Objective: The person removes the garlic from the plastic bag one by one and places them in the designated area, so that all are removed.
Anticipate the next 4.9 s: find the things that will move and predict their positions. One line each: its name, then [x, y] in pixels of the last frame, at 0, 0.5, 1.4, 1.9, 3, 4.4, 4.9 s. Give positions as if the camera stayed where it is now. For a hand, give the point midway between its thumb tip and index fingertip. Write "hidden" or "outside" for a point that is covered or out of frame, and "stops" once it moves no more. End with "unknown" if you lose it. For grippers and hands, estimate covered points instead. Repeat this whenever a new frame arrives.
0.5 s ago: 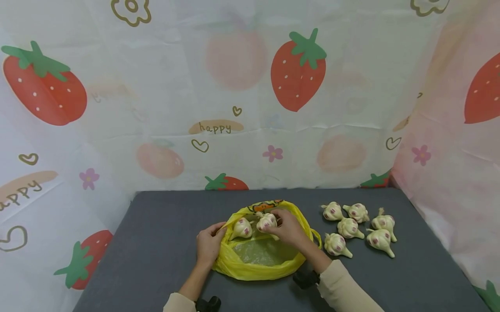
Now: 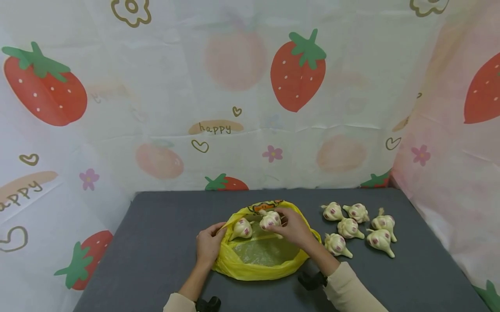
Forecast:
white garlic bulb with purple marks: [271, 222] [278, 217] [300, 211] [323, 213] [359, 236] [359, 247] [359, 247]
right hand: [265, 214] [272, 211] [294, 207] [315, 208] [348, 229] [347, 240] [348, 239]

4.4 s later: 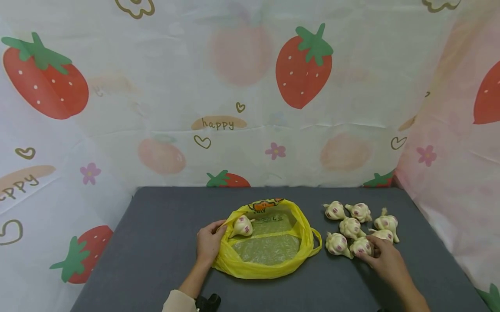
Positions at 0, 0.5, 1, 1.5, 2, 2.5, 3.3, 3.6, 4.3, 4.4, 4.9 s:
right hand: [349, 240] [350, 239] [354, 230] [340, 217] [313, 206] [288, 204] [257, 211] [247, 216] [240, 219] stops

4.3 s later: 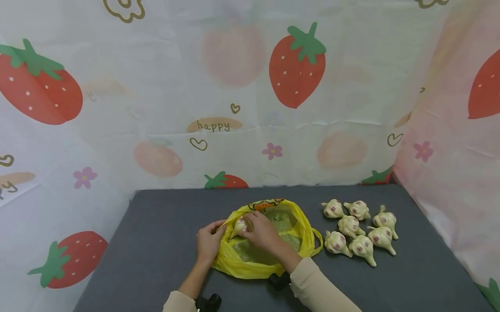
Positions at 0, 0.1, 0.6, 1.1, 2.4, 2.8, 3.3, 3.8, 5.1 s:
white garlic bulb with purple marks: [241, 226] [241, 226] [240, 227] [240, 228] [244, 230] [245, 230] [249, 228] [254, 225] [269, 220]
right hand: [239, 221] [238, 221] [237, 223] [239, 221] [241, 219] [241, 221] [243, 221] [249, 218] [263, 213]

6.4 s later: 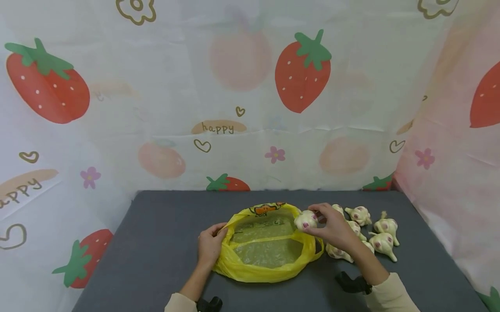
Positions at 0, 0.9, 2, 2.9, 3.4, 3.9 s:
white garlic bulb with purple marks: [307, 221] [350, 230] [391, 257] [392, 264] stops
right hand: [299, 214] [338, 222] [376, 244] [376, 253] [379, 249] [378, 238]

